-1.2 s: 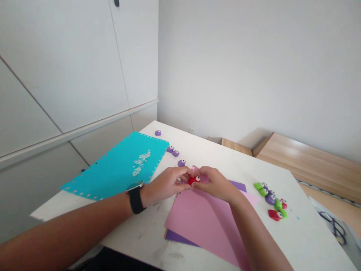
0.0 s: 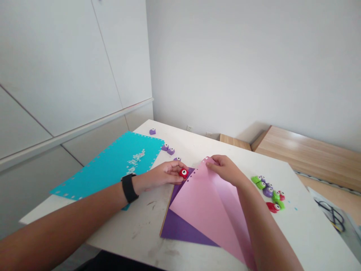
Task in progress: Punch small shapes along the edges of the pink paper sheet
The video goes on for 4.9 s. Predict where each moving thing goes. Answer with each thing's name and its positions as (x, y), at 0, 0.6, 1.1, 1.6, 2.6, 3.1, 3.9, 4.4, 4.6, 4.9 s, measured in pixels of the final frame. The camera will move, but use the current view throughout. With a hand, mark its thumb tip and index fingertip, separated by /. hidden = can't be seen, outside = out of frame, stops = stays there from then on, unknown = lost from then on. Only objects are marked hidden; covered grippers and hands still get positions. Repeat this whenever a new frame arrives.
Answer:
pink paper sheet: (210, 207) (210, 207) (210, 208) (210, 208) (211, 207) (211, 206) (212, 199) (216, 202) stops
red craft punch: (184, 173) (184, 174) (183, 177) (182, 178) (185, 183) (184, 183) (185, 182) (183, 174) (174, 160) (163, 154)
left hand: (184, 180)/(188, 172) (186, 179)/(189, 173) (186, 181)/(189, 175) (187, 183)/(189, 177) (187, 187)/(190, 184) (187, 189)/(189, 187) (191, 189)/(188, 188) (188, 179)/(189, 175) (181, 164)/(180, 165) (172, 156)/(170, 157)

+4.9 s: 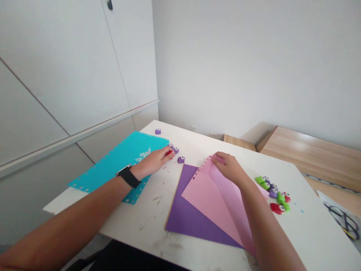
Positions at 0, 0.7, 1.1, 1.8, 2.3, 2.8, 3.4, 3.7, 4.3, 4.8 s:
pink paper sheet: (219, 198) (210, 196) (212, 190) (212, 194) (217, 190) (219, 197) (221, 199) (222, 198) stops
red craft punch: (277, 209) (277, 209) (277, 209) (261, 190) (184, 173) (188, 172) (184, 171) (186, 174) (186, 174) (190, 180)
left hand: (176, 154)/(175, 156) (188, 175)/(187, 170) (189, 176)/(184, 178) (188, 174)/(189, 162) (188, 185)/(194, 166) (188, 181)/(193, 168) (185, 174)/(191, 168) (186, 179)/(191, 171) (186, 180)/(191, 171) (189, 184)/(193, 177)
right hand: (214, 159)/(213, 163) (206, 157)/(203, 159) (255, 171)/(253, 172) (260, 195)/(259, 189) (186, 180)/(184, 169) (189, 178)/(189, 172) (195, 175)/(192, 171) (198, 173)/(195, 173) stops

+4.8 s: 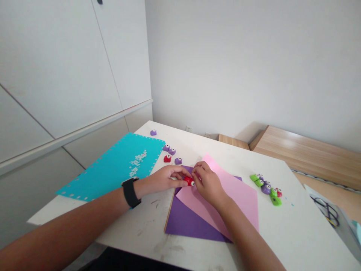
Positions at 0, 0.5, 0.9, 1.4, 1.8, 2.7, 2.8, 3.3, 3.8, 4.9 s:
pink paper sheet: (222, 197) (223, 196) (224, 196) (226, 195) (228, 195) (225, 196) (224, 195) (223, 194) (215, 199) (219, 195)
red craft punch: (189, 181) (187, 182) (186, 181) (187, 179) (187, 180) (179, 165) (175, 163) (170, 163) (167, 164) (167, 164)
green craft punch: (276, 200) (276, 200) (276, 200) (276, 200) (276, 200) (276, 200) (276, 200) (276, 200) (276, 200) (256, 182)
left hand: (188, 185)/(191, 179) (191, 190)/(191, 179) (191, 189)/(192, 181) (191, 187)/(192, 181) (193, 187)/(191, 183) (185, 170)/(184, 169) (182, 168)/(179, 167) (175, 163)/(175, 160) (190, 187)/(185, 186) (189, 188)/(191, 176)
right hand: (195, 175)/(193, 176) (195, 175)/(193, 175) (195, 174)/(193, 174) (195, 175)/(193, 174) (195, 176)/(193, 175) (197, 172)/(195, 172) (197, 172)/(195, 172) (196, 173)/(193, 173) (207, 167)/(205, 158) (252, 185)/(257, 182)

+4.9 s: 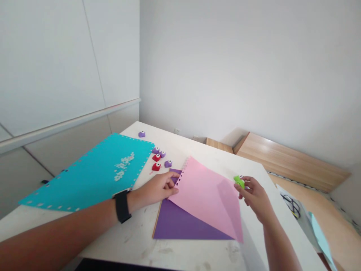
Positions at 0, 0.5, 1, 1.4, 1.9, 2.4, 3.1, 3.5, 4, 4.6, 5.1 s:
pink paper sheet: (208, 196) (211, 194) (210, 192) (211, 199) (213, 199) (213, 201) (214, 201) (214, 202) (215, 200) stops
green craft punch: (240, 182) (177, 179) (174, 180) (177, 182) (176, 178) (179, 183) (178, 185) stops
left hand: (179, 191)/(181, 179) (176, 188)/(182, 173) (177, 186)/(180, 177) (182, 190)/(182, 183) (178, 184)/(184, 172) (178, 189)/(183, 182) (178, 191)/(179, 184) (179, 193)/(180, 185) (181, 191)/(180, 186) (181, 194)/(180, 188) (183, 193)/(181, 188)
right hand: (236, 185)/(240, 182) (172, 180)/(181, 178) (180, 177)/(180, 173) (186, 184)/(182, 182) (187, 185)/(185, 184) (186, 184)/(183, 185) (186, 185)/(184, 187) (185, 184)/(183, 186) stops

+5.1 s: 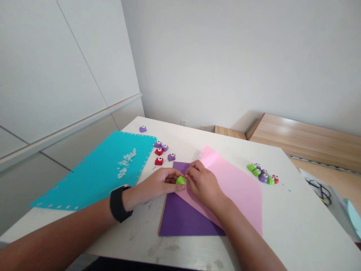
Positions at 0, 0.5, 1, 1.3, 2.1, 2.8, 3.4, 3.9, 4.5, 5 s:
pink paper sheet: (223, 191) (226, 190) (224, 188) (222, 189) (225, 189) (220, 187) (218, 194) (217, 194) (210, 168) (210, 168)
green craft punch: (181, 181) (181, 182) (182, 181) (181, 179) (157, 164) (159, 166) stops
red craft punch: (276, 179) (276, 179) (276, 179) (276, 179) (276, 179) (276, 179) (276, 179) (281, 170) (190, 166) (178, 179)
left hand: (186, 188)/(185, 182) (186, 187)/(184, 184) (187, 188)/(185, 185) (186, 185)/(186, 181) (159, 168)/(162, 164) (185, 187)/(179, 187) (184, 194)/(186, 176) (184, 192)/(185, 175) (185, 185)/(183, 180) (174, 188)/(186, 169)
right hand: (189, 176)/(187, 177) (189, 177)/(187, 177) (188, 176)/(187, 177) (190, 174)/(188, 174) (191, 173)/(189, 174) (193, 170)/(189, 163) (281, 186)/(275, 173) (275, 172)/(279, 168) (188, 171)/(191, 163) (175, 186)/(176, 174)

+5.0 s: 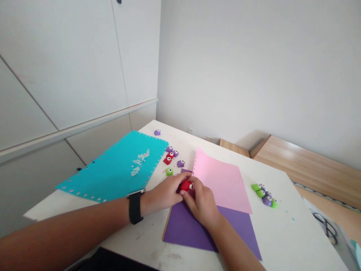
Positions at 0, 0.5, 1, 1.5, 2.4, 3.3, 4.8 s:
pink paper sheet: (219, 181) (224, 184) (228, 185) stops
red craft punch: (187, 186) (190, 185) (186, 182) (190, 184) (193, 184) (193, 181) (195, 184)
left hand: (182, 195)/(195, 177) (186, 190)/(196, 177) (189, 187)/(189, 181) (191, 189)/(193, 185) (195, 186)/(193, 183) (195, 182)/(192, 181) (197, 181)/(194, 184)
right hand: (184, 192)/(186, 181) (187, 189)/(190, 184) (195, 189)/(191, 182) (197, 188)/(193, 182) (197, 196)/(197, 193) (200, 192)/(198, 194) (198, 193)/(196, 194)

